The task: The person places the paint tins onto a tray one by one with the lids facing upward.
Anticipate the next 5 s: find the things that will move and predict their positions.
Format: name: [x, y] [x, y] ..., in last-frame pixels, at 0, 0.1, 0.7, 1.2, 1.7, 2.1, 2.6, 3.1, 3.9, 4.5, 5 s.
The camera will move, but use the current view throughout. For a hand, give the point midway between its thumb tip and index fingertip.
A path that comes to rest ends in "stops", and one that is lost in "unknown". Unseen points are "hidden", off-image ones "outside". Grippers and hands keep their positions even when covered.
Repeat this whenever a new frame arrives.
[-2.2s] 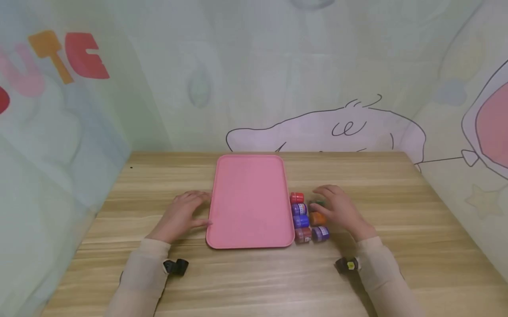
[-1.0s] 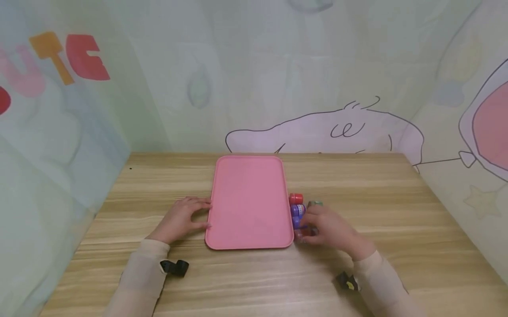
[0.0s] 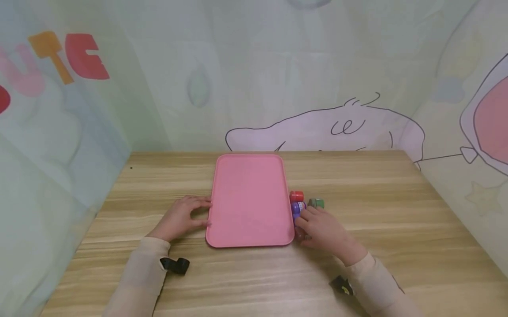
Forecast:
brown-lidded paint tin: [300, 232] [300, 233] [301, 231] [303, 228] [301, 227] [299, 225] [292, 224] [283, 227] [270, 230] [265, 232] [265, 231]
right hand: [290, 234] [290, 234] [291, 232] [292, 230] [291, 229] [286, 226] [280, 225] [272, 227] [259, 229] stops

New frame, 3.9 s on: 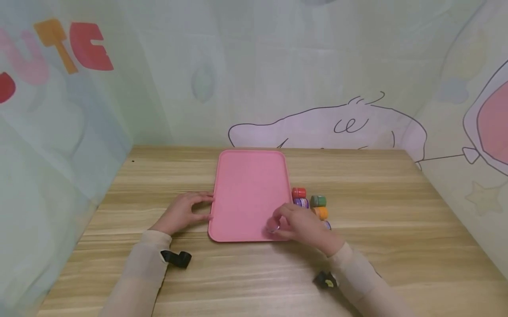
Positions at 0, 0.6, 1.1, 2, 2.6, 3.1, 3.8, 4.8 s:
right hand: [262, 225] [258, 227] [258, 226] [263, 225] [271, 219] [280, 214] [287, 217] [289, 217]

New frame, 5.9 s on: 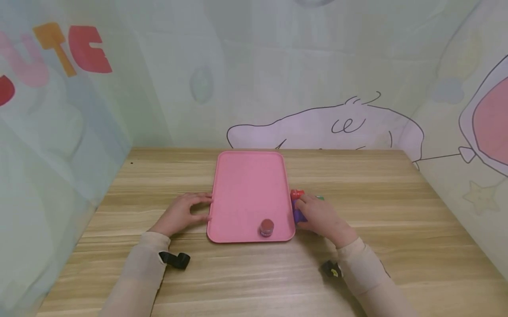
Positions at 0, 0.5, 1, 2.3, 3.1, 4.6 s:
bright blue paint tin: [299, 216] [300, 215] [300, 212] [292, 211] [281, 211] [271, 212]
right hand: [288, 218] [289, 216] [289, 215] [281, 212] [273, 212] [263, 211]

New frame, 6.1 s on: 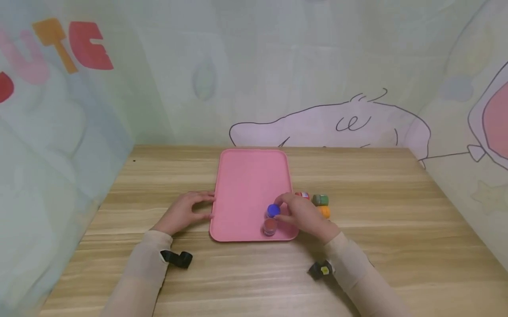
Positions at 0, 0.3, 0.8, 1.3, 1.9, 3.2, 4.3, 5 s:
right hand: [265, 211] [265, 211] [266, 210] [269, 208] [272, 207] [289, 207] stops

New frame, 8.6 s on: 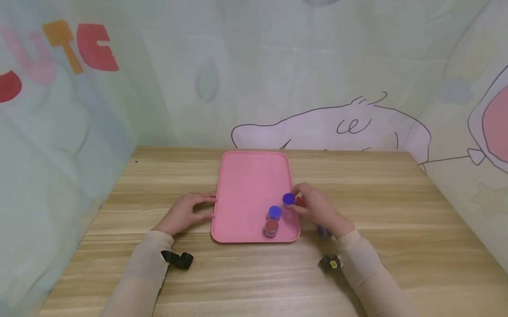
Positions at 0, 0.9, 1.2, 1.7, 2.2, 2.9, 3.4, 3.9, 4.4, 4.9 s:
dark indigo paint tin: [289, 200] [280, 200] stops
right hand: [279, 201] [271, 199] [268, 199] [268, 200] [268, 200] [269, 200] [271, 199] [277, 198] [282, 198] [287, 201]

